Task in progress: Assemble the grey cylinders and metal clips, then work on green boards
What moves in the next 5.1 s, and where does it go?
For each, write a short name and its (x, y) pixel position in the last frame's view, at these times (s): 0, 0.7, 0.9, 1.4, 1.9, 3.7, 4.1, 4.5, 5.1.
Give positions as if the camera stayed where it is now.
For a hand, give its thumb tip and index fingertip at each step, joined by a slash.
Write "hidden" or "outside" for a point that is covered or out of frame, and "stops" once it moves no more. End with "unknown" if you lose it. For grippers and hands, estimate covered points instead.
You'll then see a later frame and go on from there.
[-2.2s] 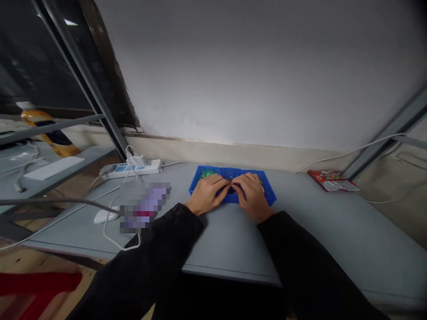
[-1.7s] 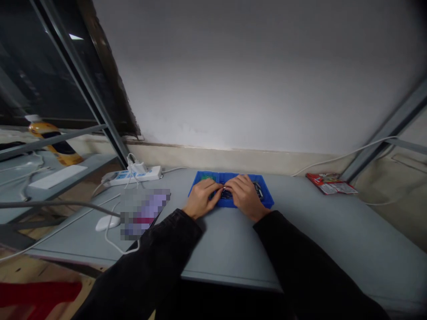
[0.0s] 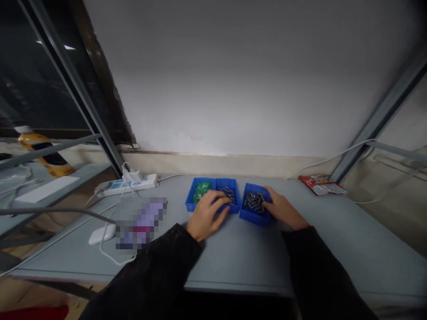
blue plastic bin: (256, 204) (269, 230) (272, 234) (269, 224) (269, 218) (288, 194) (260, 187) (252, 193) (250, 194)
pile of grey cylinders: (254, 203) (267, 230) (271, 236) (262, 228) (260, 224) (249, 235) (249, 235) (249, 235) (237, 233)
left hand: (228, 210)/(233, 202) (262, 258)/(274, 221) (262, 260)/(273, 221) (264, 256)/(262, 207) (264, 259)/(258, 206) (260, 249)/(260, 222) (260, 249)/(257, 227) (255, 247)/(254, 229) (241, 228)/(241, 211)
right hand: (265, 204)/(260, 188) (285, 241)/(273, 218) (287, 247)/(289, 229) (281, 235)/(286, 216) (274, 230)/(275, 208) (288, 187)/(292, 166) (255, 194)/(270, 186) (256, 207)/(256, 203) (252, 209)/(254, 200)

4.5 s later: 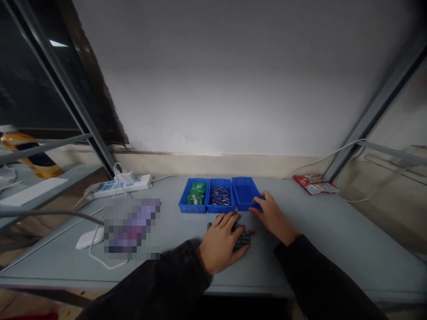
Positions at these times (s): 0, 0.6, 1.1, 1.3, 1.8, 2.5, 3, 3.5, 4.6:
pile of grey cylinders: (242, 236) (228, 235) stops
small grey cylinder: hidden hidden hidden hidden hidden (245, 211) (218, 197) stops
left hand: (249, 248)/(248, 229) (235, 230)/(235, 212) (209, 207)/(213, 205) (210, 206)/(213, 205) (207, 205)/(210, 196) (216, 205)/(220, 197) (216, 200)/(218, 195) (217, 201)/(218, 197) (216, 200)/(218, 199)
right hand: (251, 207)/(251, 204) (247, 209)/(249, 200) (231, 208)/(228, 207) (232, 208)/(230, 207) (235, 212)/(233, 209) (247, 211)/(243, 212) (221, 198)/(217, 197) stops

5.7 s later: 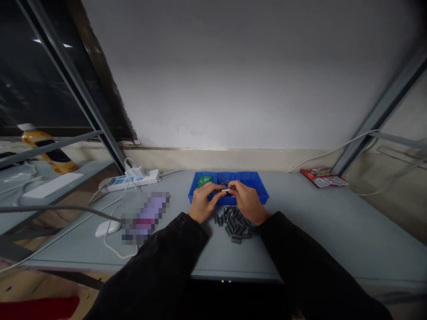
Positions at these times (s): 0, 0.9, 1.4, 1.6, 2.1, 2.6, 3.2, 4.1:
small grey cylinder: (226, 190) (226, 191) (225, 190) (225, 190) (255, 171) (247, 174) hidden hidden
small grey cylinder: hidden hidden hidden hidden hidden hidden (227, 208) (224, 189)
small metal clip: (224, 190) (224, 191) (224, 190) (223, 190) (252, 171) hidden hidden hidden
left hand: (225, 193)/(226, 190) (225, 192)/(226, 191) (225, 193)/(226, 189) (225, 192)/(226, 189) (224, 191)/(226, 190) (230, 201)/(232, 202) (230, 210)/(228, 212) (222, 192)/(225, 188)
right hand: (231, 189)/(227, 191) (229, 191)/(226, 193) (229, 191)/(227, 195) (229, 192)/(225, 190) (256, 171)/(254, 171) (250, 174)/(246, 174) (247, 171)/(248, 176) (227, 192)/(225, 191)

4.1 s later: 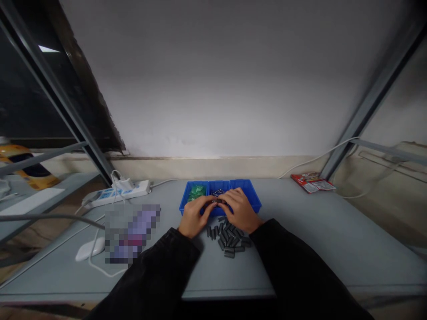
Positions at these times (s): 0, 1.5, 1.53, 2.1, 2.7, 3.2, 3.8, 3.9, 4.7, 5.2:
small grey cylinder: (216, 201) (220, 199) (220, 200) (218, 199) (219, 200) (218, 200) (218, 200) (218, 200) (219, 201) (244, 187)
left hand: (215, 204)/(217, 200) (217, 202)/(218, 201) (217, 202)/(218, 201) (216, 202)/(217, 199) (216, 202)/(217, 201) (216, 202)/(217, 200) (216, 202)/(217, 201) (216, 203)/(217, 201) (216, 202)/(217, 201) (224, 215)/(225, 216)
right hand: (219, 203)/(217, 202) (221, 199)/(220, 203) (221, 199)/(220, 203) (221, 200)/(218, 202) (221, 200)/(218, 203) (220, 202)/(217, 201) (220, 201)/(217, 201) (220, 201)/(217, 203) (221, 199)/(218, 202) (246, 185)/(244, 186)

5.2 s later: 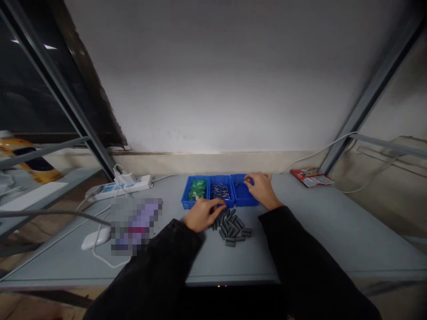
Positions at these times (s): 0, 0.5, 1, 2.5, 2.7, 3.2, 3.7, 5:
small grey cylinder: hidden hidden (219, 210) (220, 194) stops
left hand: (225, 206)/(226, 208) (221, 210)/(224, 210) (220, 212)/(220, 211) (218, 197)/(219, 194) stops
right hand: (246, 179)/(244, 180) (243, 177)/(241, 180) (236, 179)/(235, 183) (221, 196)/(220, 198) stops

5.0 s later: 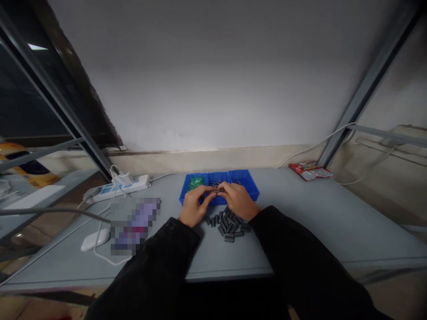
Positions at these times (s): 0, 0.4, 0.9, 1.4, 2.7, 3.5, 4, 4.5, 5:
small grey cylinder: (217, 191) (217, 192) (215, 193) (217, 191) (236, 172) (240, 181) hidden hidden hidden
left hand: (216, 194)/(217, 191) (215, 194)/(218, 191) (214, 195)/(216, 192) (216, 194)/(217, 191) (217, 196)/(217, 195) (225, 211)/(228, 208) stops
right hand: (219, 193)/(217, 193) (219, 194)/(216, 194) (218, 195)/(215, 195) (219, 195)/(217, 194) (236, 176)/(234, 175) (246, 181)/(240, 182) (244, 184)/(237, 185) stops

